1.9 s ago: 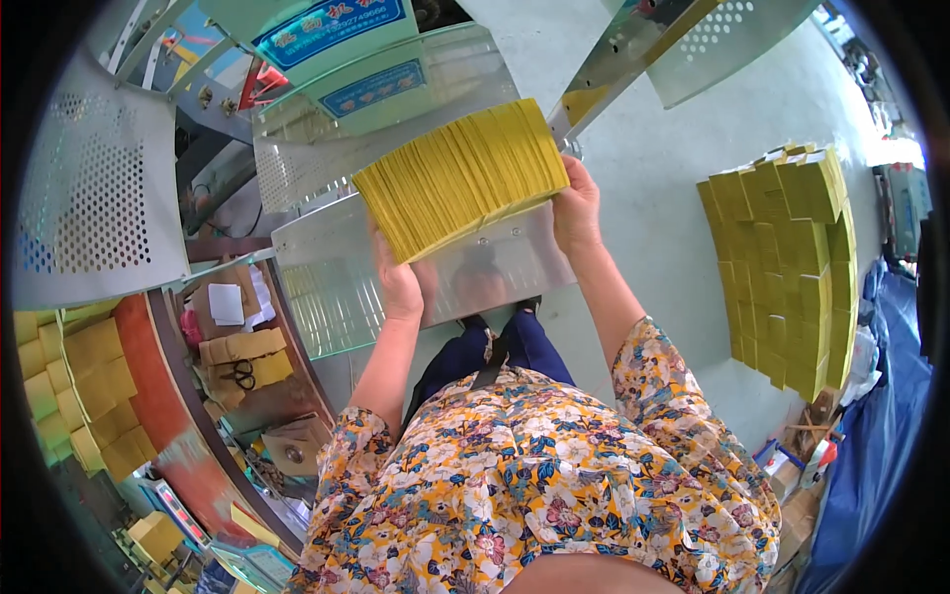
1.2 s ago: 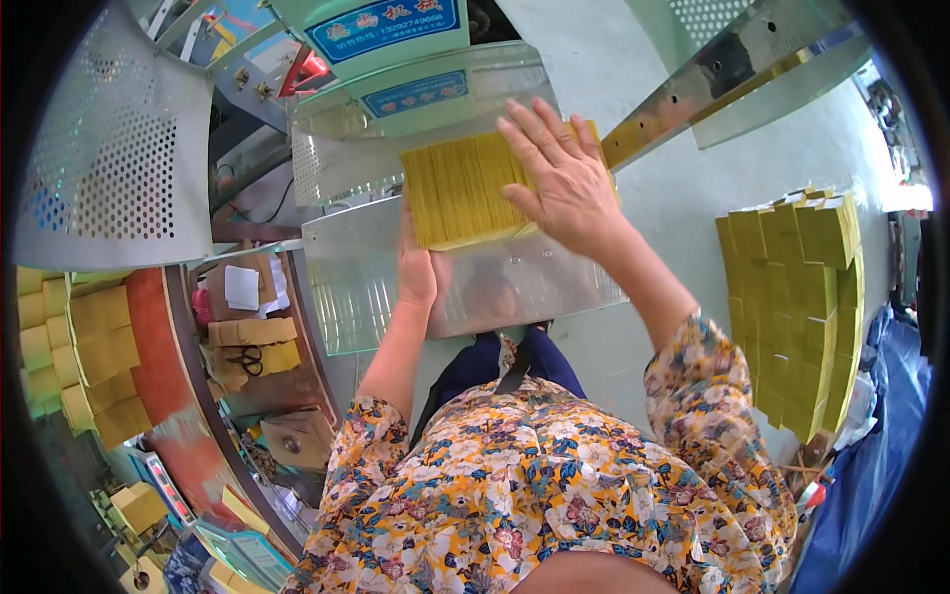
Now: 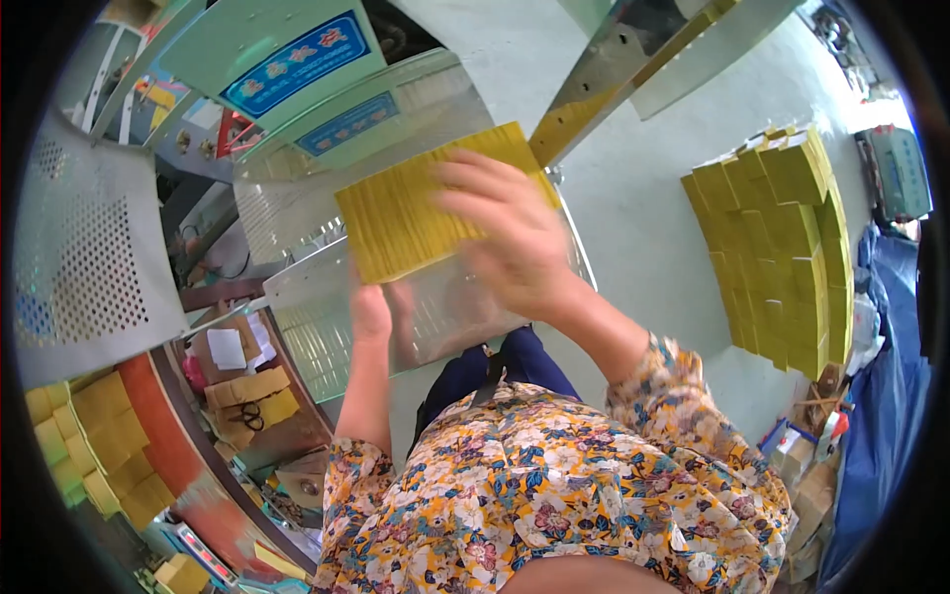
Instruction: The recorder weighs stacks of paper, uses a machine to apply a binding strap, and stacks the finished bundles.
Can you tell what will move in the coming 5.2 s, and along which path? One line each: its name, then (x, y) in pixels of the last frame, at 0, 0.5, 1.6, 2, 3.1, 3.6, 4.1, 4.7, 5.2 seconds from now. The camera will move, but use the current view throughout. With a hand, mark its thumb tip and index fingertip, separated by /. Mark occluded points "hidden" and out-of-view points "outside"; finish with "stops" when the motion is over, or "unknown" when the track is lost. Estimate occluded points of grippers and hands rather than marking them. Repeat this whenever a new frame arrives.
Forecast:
stack of yellow paper: (442, 203) (422, 212) (429, 280) (435, 282) (434, 282) (432, 285) (423, 272) (436, 178) (424, 185)
left hand: (366, 262)/(368, 237) (340, 263)/(350, 237) (339, 332)/(359, 317) (343, 319)/(368, 313) (342, 323)/(361, 312) (340, 323)/(359, 303) (334, 302)/(360, 280) (347, 197)/(368, 183) (348, 210)/(347, 184)
right hand: (462, 237)/(443, 196) (517, 231)/(509, 199) (509, 230)/(496, 213) (513, 231)/(496, 209) (514, 229)/(498, 210) (511, 233)/(496, 217) (498, 235)/(486, 212) (523, 144)/(504, 137) (508, 150)/(490, 143)

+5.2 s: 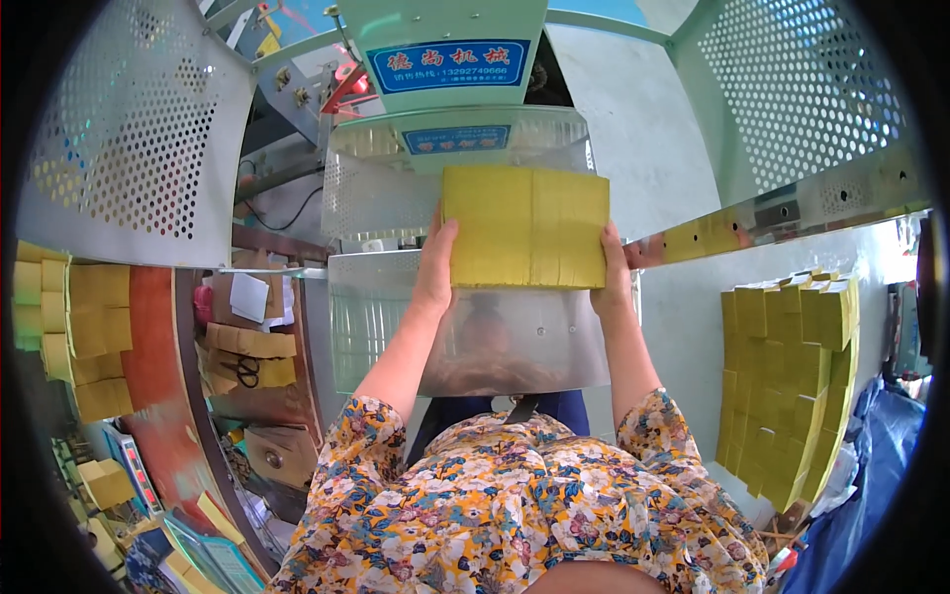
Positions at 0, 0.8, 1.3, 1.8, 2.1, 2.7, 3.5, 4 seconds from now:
stack of yellow paper: (525, 227) (505, 229) (466, 228) (471, 265) (477, 304) (482, 305) (461, 307) (497, 369)
left hand: (453, 222)/(453, 196) (444, 231)/(457, 225) (415, 218)/(435, 212) (415, 285)/(417, 267) (411, 305)/(411, 303) (399, 299)/(402, 292) (375, 258)/(393, 263) (468, 337)/(485, 339)
right hand: (609, 226)/(591, 212) (580, 224)/(564, 214) (542, 220)/(528, 203) (538, 273)/(540, 260) (553, 321)/(559, 306) (565, 317)/(564, 311) (562, 322)/(563, 311) (577, 395)/(575, 379)

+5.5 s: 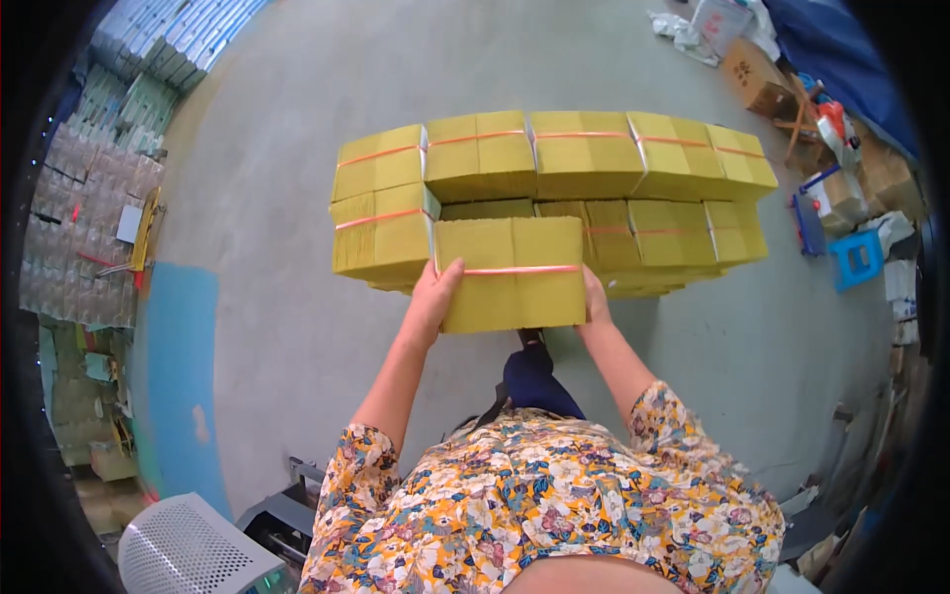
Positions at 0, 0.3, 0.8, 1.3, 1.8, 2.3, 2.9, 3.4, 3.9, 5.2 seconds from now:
stack of yellow paper: (511, 273) (486, 245) (492, 252) (498, 224) hidden hidden hidden hidden hidden hidden
left hand: (459, 269)/(453, 260) (462, 243)/(437, 228) (445, 273)/(444, 275) (416, 368)/(415, 367) (510, 586)/(509, 576) outside outside outside outside outside
right hand: (574, 270)/(557, 270) (546, 231)/(541, 231) (549, 220)/(540, 222) (545, 295)/(540, 299) (454, 512)/(457, 515) outside/(448, 593) outside outside outside outside

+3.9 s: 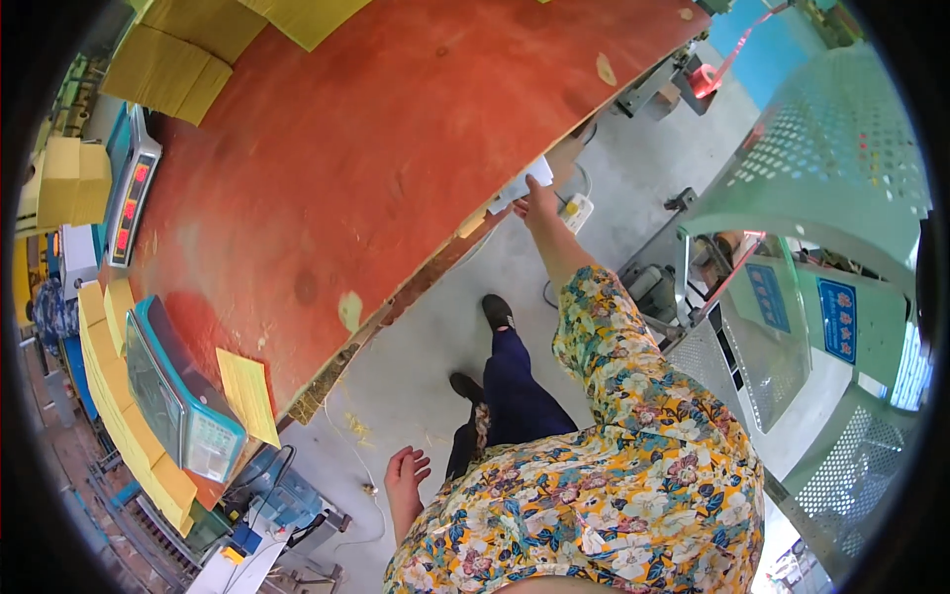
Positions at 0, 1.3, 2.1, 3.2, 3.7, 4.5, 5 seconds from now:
pile of white sheets: (522, 183) (177, 451) (161, 431) (131, 479) stops
white paper sheet: hidden hidden hidden (205, 429) (240, 451) (219, 462) (213, 455)
white paper sheet: hidden hidden hidden hidden hidden (175, 419) (153, 405)
left hand: (409, 456)/(412, 448) (212, 457)/(208, 435) (175, 406)/(177, 406) (167, 410)/(168, 404) (204, 425)/(181, 413) (185, 438)/(179, 431) (177, 437)/(169, 421)
right hand: (527, 177)/(527, 180) (230, 418)/(216, 397) (204, 407)/(203, 394) (210, 401)/(179, 383) (207, 397)/(180, 377) (174, 416)/(178, 402) (170, 412)/(175, 407)

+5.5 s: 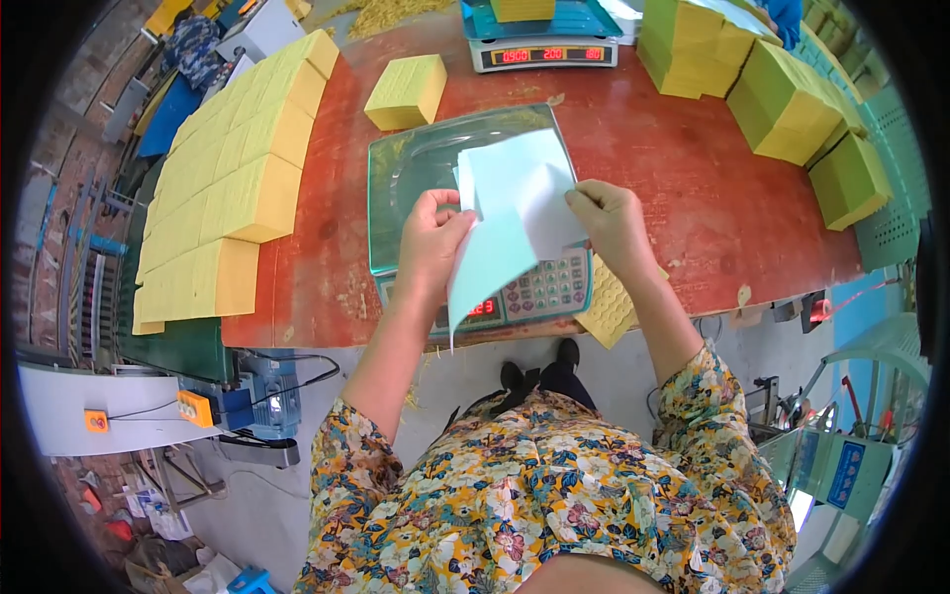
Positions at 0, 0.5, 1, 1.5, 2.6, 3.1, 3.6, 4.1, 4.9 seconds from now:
stack of yellow paper: (784, 107) (784, 107) (784, 107) (784, 107) (784, 107) (781, 115) (822, 265) (772, 273) (738, 516)
white paper sheet: (487, 260) (444, 341) (713, 293) (791, 52) (770, 66) (763, 74) (826, 260) (784, 213) (773, 477)
white paper sheet: (537, 190) (621, 201) (755, 248) (779, 230) (781, 238) (786, 240) (779, 342) (760, 335) (734, 558)
left hand: (473, 212)/(466, 202) (469, 231)/(484, 231) (696, 246)/(709, 240) (774, 38)/(771, 28) (776, 33)/(767, 27) (778, 61)/(762, 56) (837, 237)/(842, 226) (798, 206)/(794, 187) (769, 494)/(771, 485)
right hand: (571, 197)/(569, 203) (649, 228)/(641, 231) (768, 276)/(761, 278) (794, 250)/(794, 248) (797, 257)/(798, 255) (802, 263)/(802, 259) (779, 341)/(774, 336) (763, 357)/(763, 345) (729, 568)/(731, 565)

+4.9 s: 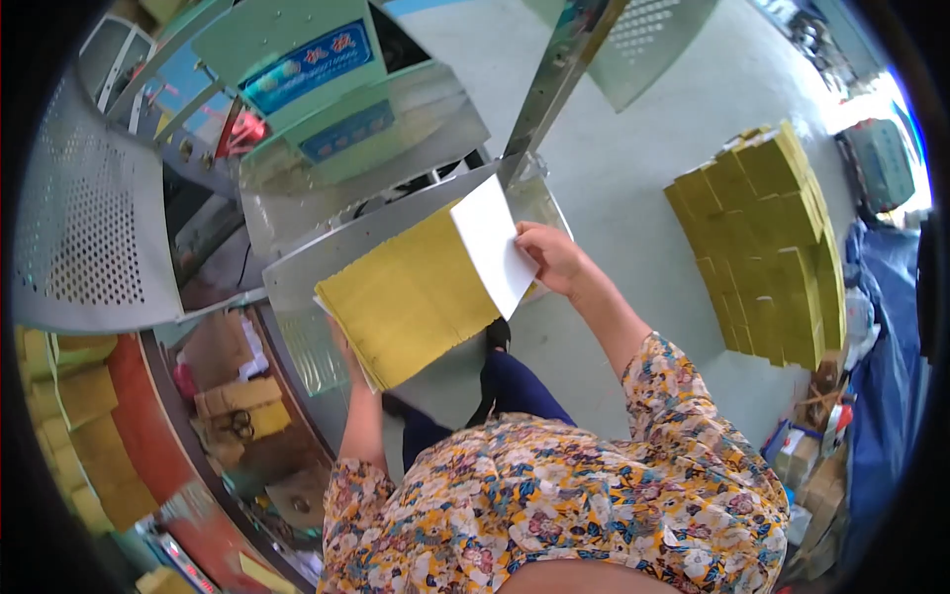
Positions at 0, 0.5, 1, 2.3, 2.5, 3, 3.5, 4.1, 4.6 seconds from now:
stack of yellow paper: (416, 294) (422, 298) (434, 296) (423, 295) (423, 299) (427, 297) (426, 296) (431, 278) (413, 190)
white paper sheet: (494, 244) (503, 247) (524, 220) hidden hidden hidden hidden hidden hidden
left hand: (351, 285)/(347, 272) (341, 308)/(342, 301) (344, 319)/(349, 312) (326, 338)/(349, 315) (328, 342)/(352, 320) (333, 342)/(358, 323) (324, 341)/(355, 319) (343, 312)/(363, 291) (323, 204)/(350, 199)
right hand: (518, 239)/(509, 240) (513, 241)/(503, 242) (525, 228)/(513, 228) (509, 247)/(492, 233) (504, 251)/(491, 238) (507, 230)/(495, 233) (504, 237)/(494, 232) (508, 216)/(481, 222) (490, 145)/(472, 147)

